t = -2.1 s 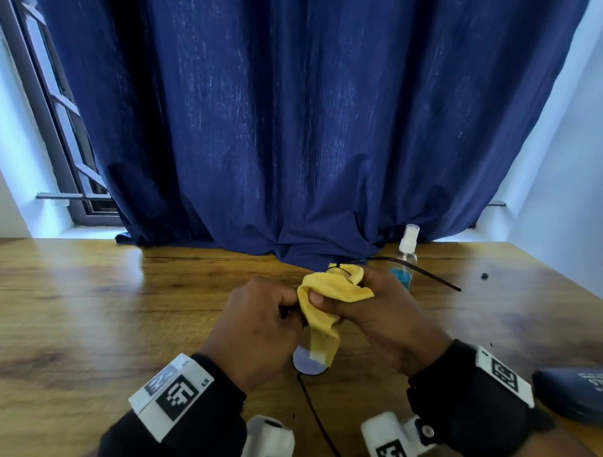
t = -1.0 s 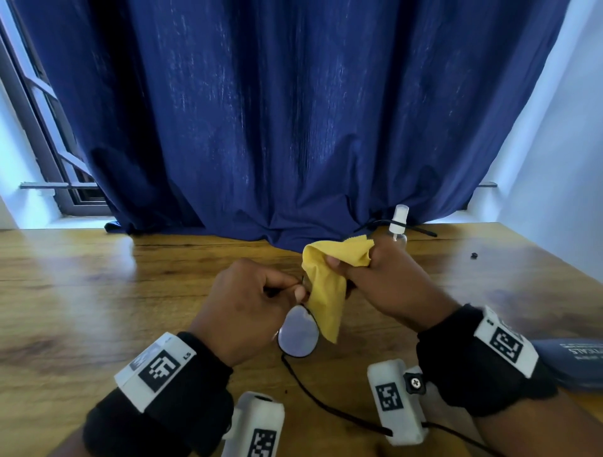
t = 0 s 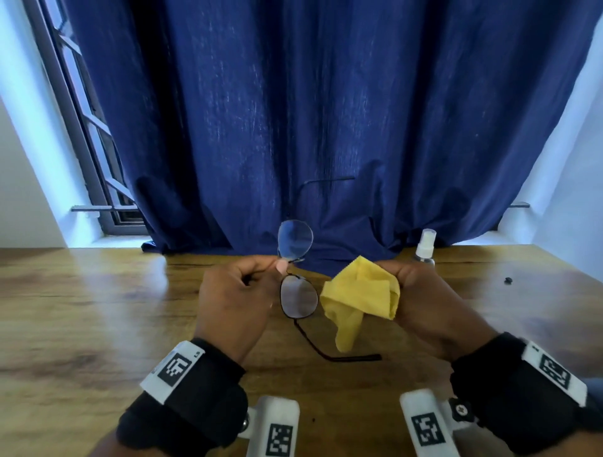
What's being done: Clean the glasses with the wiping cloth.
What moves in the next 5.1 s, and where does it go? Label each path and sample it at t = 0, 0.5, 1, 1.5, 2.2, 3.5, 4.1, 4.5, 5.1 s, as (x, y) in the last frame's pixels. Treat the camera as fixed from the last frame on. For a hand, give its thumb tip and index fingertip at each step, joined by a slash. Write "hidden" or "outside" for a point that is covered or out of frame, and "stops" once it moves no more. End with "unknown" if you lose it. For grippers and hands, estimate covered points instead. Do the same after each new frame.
thin-framed eyeglasses: (296, 269) (309, 272) (323, 279) (322, 279) (332, 290) (326, 288) (334, 288) (339, 299) (329, 294)
yellow wiping cloth: (358, 296) (346, 320) (349, 318) (340, 332) (343, 342) (344, 333) (343, 335) (343, 349) (333, 354)
left hand: (283, 260)/(290, 262) (298, 267)/(303, 263) (318, 285)/(326, 284) (313, 280)/(317, 275) (330, 292)/(331, 295) (318, 293)/(321, 295) (325, 295)/(328, 296) (332, 304)/(331, 305) (320, 293)/(319, 296)
right hand: (358, 291)/(346, 283) (338, 312)/(331, 309) (344, 311)/(345, 295) (334, 325)/(331, 322) (326, 324)/(338, 331) (331, 318)/(325, 309) (342, 318)/(326, 312) (333, 324)/(325, 323) (331, 337)/(314, 322)

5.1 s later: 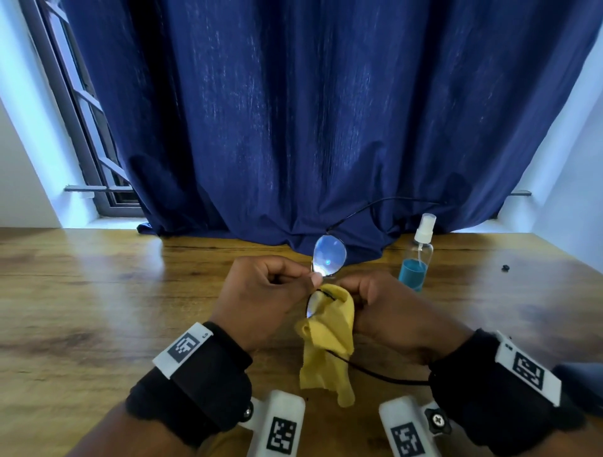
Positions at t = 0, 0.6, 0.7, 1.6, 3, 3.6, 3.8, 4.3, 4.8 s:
thin-framed eyeglasses: (326, 278) (327, 280) (326, 276) (331, 310) (330, 280) (325, 277) (323, 275) (306, 271) (308, 269)
yellow wiping cloth: (329, 337) (328, 339) (337, 326) (349, 278) (363, 249) (363, 244) (355, 260) (351, 244) (406, 265)
left hand: (317, 276)/(316, 280) (314, 273)/(314, 280) (314, 274)/(315, 280) (328, 288)/(329, 292) (316, 272)/(319, 278) (309, 269)/(313, 275) (307, 268)/(312, 274) (293, 263)/(299, 269) (297, 259)/(302, 264)
right hand: (327, 321)/(311, 306) (321, 322)/(313, 316) (321, 315)/(318, 318) (352, 277)/(369, 278) (370, 239)/(336, 251) (384, 227)/(343, 240) (363, 243)/(330, 253) (384, 227)/(351, 241) (412, 225)/(403, 246)

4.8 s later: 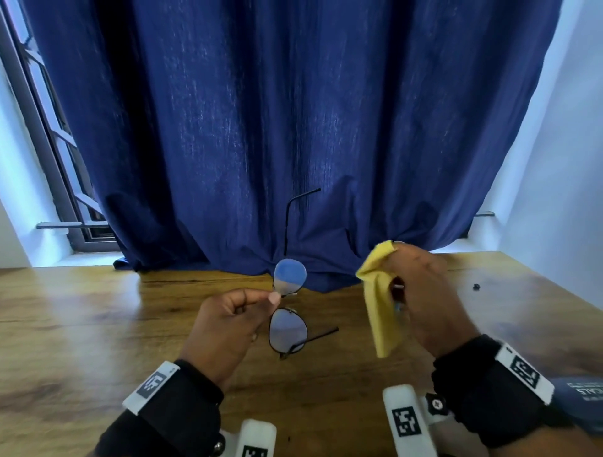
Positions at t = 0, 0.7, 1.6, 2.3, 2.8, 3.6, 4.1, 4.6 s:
thin-framed eyeglasses: (286, 301) (291, 305) (309, 313) (309, 316) (303, 309) (282, 288) stops
yellow wiping cloth: (379, 292) (401, 341) (325, 262) (337, 296) (324, 318) (302, 353) (298, 319) (305, 316)
left hand: (275, 291)/(280, 295) (280, 298)/(286, 300) (297, 306)/(303, 312) (300, 310)/(301, 315) (294, 302)/(295, 309) (267, 281)/(271, 290) stops
right hand: (383, 253)/(375, 274) (381, 296)/(389, 308) (342, 280)/(339, 278) (331, 289)/(329, 303) (321, 304)/(320, 317) (305, 336)/(313, 346) (305, 340)/(298, 325) (307, 337)/(301, 316)

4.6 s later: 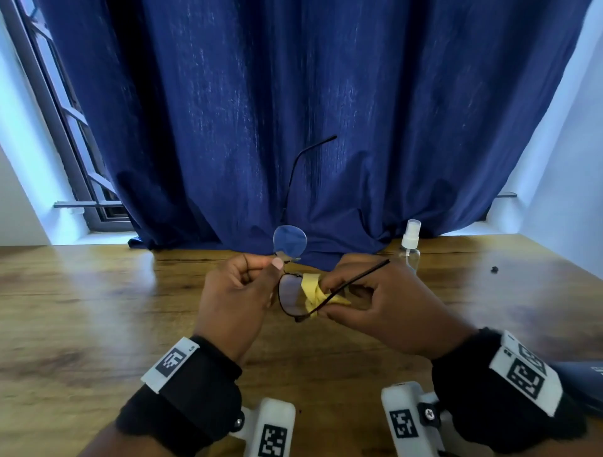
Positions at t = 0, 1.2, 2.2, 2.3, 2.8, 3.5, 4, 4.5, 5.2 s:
thin-framed eyeglasses: (290, 267) (304, 277) (317, 289) (317, 288) (305, 267) (299, 265) (315, 282) (316, 282) (305, 275)
yellow wiping cloth: (317, 293) (332, 263) (329, 263) (333, 259) (321, 280) (326, 276) (343, 261) (339, 267) (327, 269)
left hand: (276, 259)/(284, 269) (291, 268)/(296, 275) (306, 278)/(307, 288) (305, 276)/(307, 286) (289, 264)/(295, 272) (284, 257)/(286, 267) (299, 273)/(306, 284) (301, 274)/(300, 284) (290, 267)/(292, 277)
right hand: (318, 314)/(313, 293) (351, 257)/(339, 255) (346, 280)/(322, 255) (348, 272)/(330, 251) (332, 276)/(335, 292) (343, 249)/(325, 286) (367, 231)/(336, 265) (378, 223)/(328, 279) (373, 227)/(317, 283)

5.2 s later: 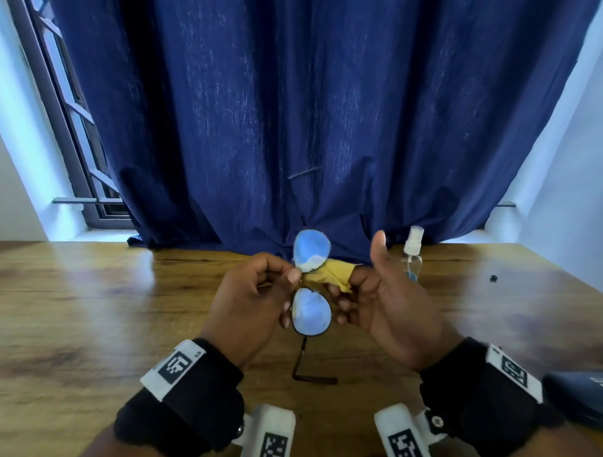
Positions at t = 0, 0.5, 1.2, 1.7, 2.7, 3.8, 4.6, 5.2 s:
thin-framed eyeglasses: (309, 280) (300, 270) (281, 261) (280, 260) (289, 267) (303, 270) (316, 281) (318, 285)
yellow wiping cloth: (332, 274) (328, 293) (316, 281) (327, 295) (314, 282) (315, 316) (321, 333) (319, 335)
left hand: (294, 271)/(295, 281) (285, 264)/(285, 275) (266, 256)/(270, 266) (265, 255)/(271, 266) (274, 260)/(280, 271) (289, 264)/(290, 271) (307, 273)/(305, 280) (307, 279)/(307, 283)
right hand: (379, 234)/(321, 288) (359, 247)/(304, 307) (331, 281)/(343, 305) (334, 289)/(344, 315) (330, 294)/(319, 292) (322, 293)/(317, 303) (310, 316)/(311, 317) (307, 326)/(305, 320)

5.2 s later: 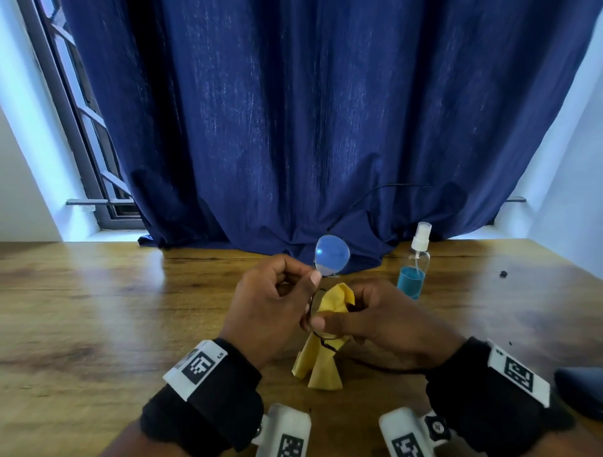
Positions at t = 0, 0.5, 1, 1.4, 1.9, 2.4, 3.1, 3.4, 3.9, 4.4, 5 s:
thin-framed eyeglasses: (326, 281) (313, 275) (326, 293) (329, 300) (337, 309) (331, 306) (326, 310) (300, 281) (301, 283) (333, 311) (327, 281)
yellow wiping cloth: (328, 330) (329, 317) (355, 255) (347, 271) (349, 272) (353, 276) (357, 289) (372, 273) (396, 317) (386, 320) (386, 320)
left hand: (315, 275)/(315, 279) (299, 266)/(299, 276) (315, 281)/(313, 293) (321, 284)/(319, 293) (331, 295)/(328, 302) (326, 293)/(324, 298) (321, 295)/(320, 302) (286, 270)/(287, 281) (289, 272)/(289, 283) (326, 296)/(325, 309) (281, 264)/(281, 259)
right hand: (316, 321)/(314, 316) (330, 305)/(327, 309) (351, 259)/(352, 278) (343, 281)/(341, 263) (350, 283)/(339, 276) (348, 282)/(338, 277) (348, 289)/(350, 290) (358, 270)/(367, 279) (385, 337)/(403, 308) (358, 269)/(345, 258) (372, 264)/(370, 265)

